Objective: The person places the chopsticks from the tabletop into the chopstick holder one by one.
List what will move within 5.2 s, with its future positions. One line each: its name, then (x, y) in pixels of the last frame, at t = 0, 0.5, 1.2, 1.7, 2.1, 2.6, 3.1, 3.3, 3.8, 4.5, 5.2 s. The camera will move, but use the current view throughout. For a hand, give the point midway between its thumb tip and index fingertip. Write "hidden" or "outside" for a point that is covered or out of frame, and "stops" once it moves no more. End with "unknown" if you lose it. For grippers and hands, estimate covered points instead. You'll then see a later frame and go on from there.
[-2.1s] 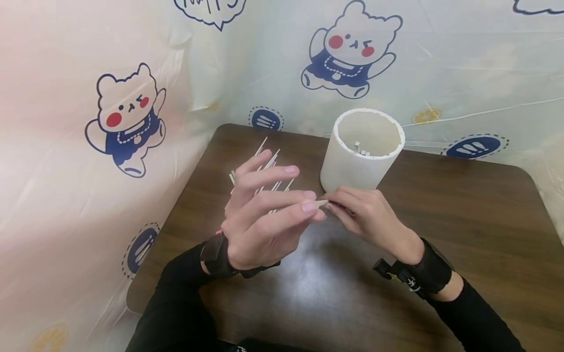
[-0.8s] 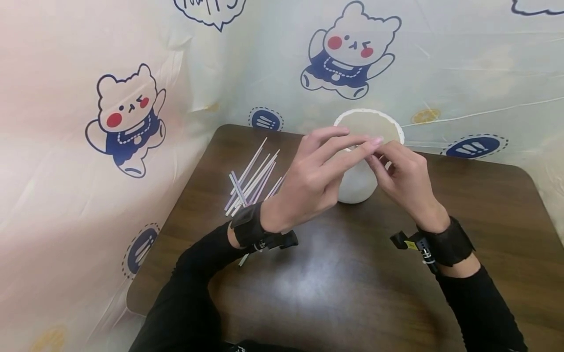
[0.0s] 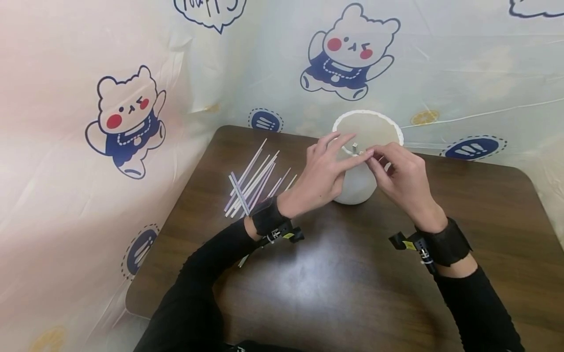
purple chopstick: hidden hidden hidden (246, 211) (246, 211) (245, 208) (247, 207) (248, 205) (253, 175) (296, 177) (313, 187)
left hand: (358, 158) (355, 156) (344, 153) (275, 127) (237, 156) (233, 169) (231, 170) (233, 167) (240, 129) (275, 147) (302, 187)
right hand: (368, 155) (367, 156) (361, 160) (348, 170) (342, 179) (337, 186) (339, 188) (341, 187) (340, 185) (320, 196) (325, 195)

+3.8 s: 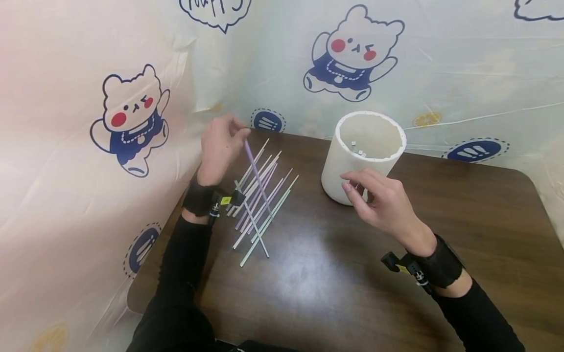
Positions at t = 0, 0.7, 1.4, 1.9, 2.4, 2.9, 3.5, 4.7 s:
purple chopstick: (257, 174) (302, 176) (319, 186) (359, 147) (370, 132) (372, 142) (372, 147) (368, 152)
left hand: (244, 129) (281, 147) (308, 186) (350, 141) (368, 127) (362, 132) (358, 143) (264, 129)
right hand: (343, 185) (324, 196) (328, 195) (365, 156) (369, 151) (368, 152) (370, 151) (363, 168)

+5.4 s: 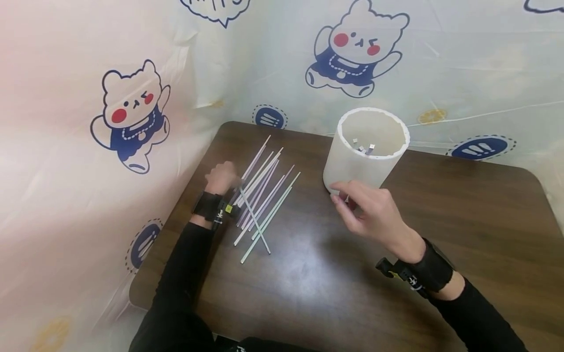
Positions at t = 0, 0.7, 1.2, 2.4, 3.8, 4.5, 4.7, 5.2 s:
blue-gray chopstick: (253, 217) (248, 212) (255, 176) (332, 177) (389, 150) hidden hidden hidden
left hand: (236, 182) (237, 170) (252, 129) (321, 176) (365, 154) (358, 160) (349, 144) (253, 150)
right hand: (333, 196) (325, 204) (323, 200) (344, 182) (380, 148) (374, 153) (374, 154) (354, 173)

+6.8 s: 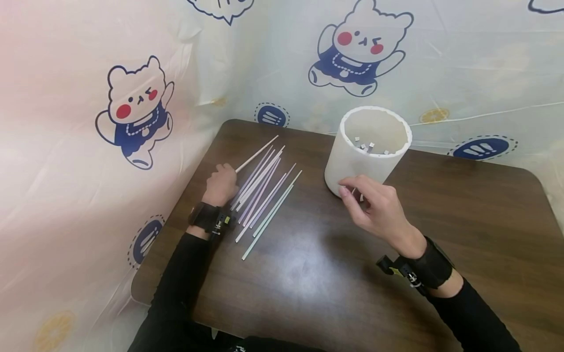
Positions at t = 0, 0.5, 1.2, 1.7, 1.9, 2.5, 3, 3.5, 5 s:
white chopstick: (256, 155) (263, 158) (272, 141) (301, 194) (309, 196) (365, 165) (383, 151) hidden hidden
left hand: (228, 181) (226, 174) (237, 146) (258, 206) (270, 212) (347, 182) (369, 155) (360, 155) (249, 171)
right hand: (340, 190) (346, 188) (345, 183) (333, 189) (340, 188) (374, 152) (376, 150) (374, 149) (350, 180)

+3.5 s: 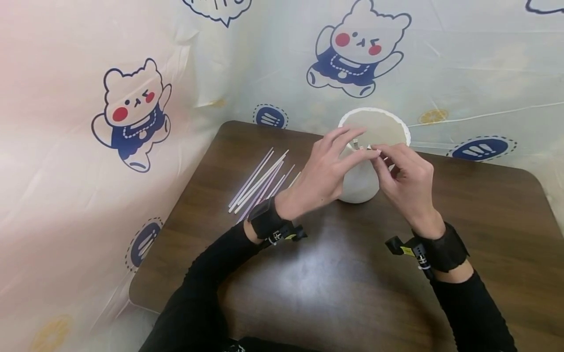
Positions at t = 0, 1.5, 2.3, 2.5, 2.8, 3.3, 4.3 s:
purple chopstick: (250, 177) (250, 177) (250, 175) (249, 174) (251, 175) (251, 174) (250, 160)
left hand: (358, 157) (247, 172) (229, 202) (221, 204) (217, 199) (217, 196) (221, 166)
right hand: (372, 151) (348, 182) (322, 204) (320, 206) (320, 206) (321, 207) (323, 201)

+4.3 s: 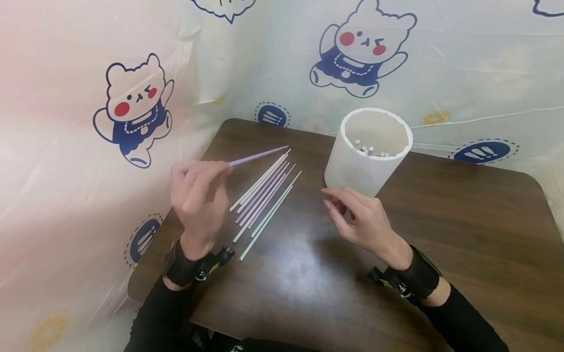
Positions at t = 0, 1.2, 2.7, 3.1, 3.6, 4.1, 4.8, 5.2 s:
purple chopstick: (256, 156) (320, 187) (378, 155) hidden hidden hidden hidden hidden
pale white chopstick: (256, 183) (256, 183) (256, 183) (256, 183) (256, 183) (256, 183) (257, 178) (253, 170)
left hand: (223, 163) (296, 199) (364, 163) (358, 165) (280, 156) (227, 203) (227, 202) (217, 190)
right hand: (325, 200) (350, 177) (377, 156) (374, 157) (362, 173) (341, 194) (332, 203) (333, 202)

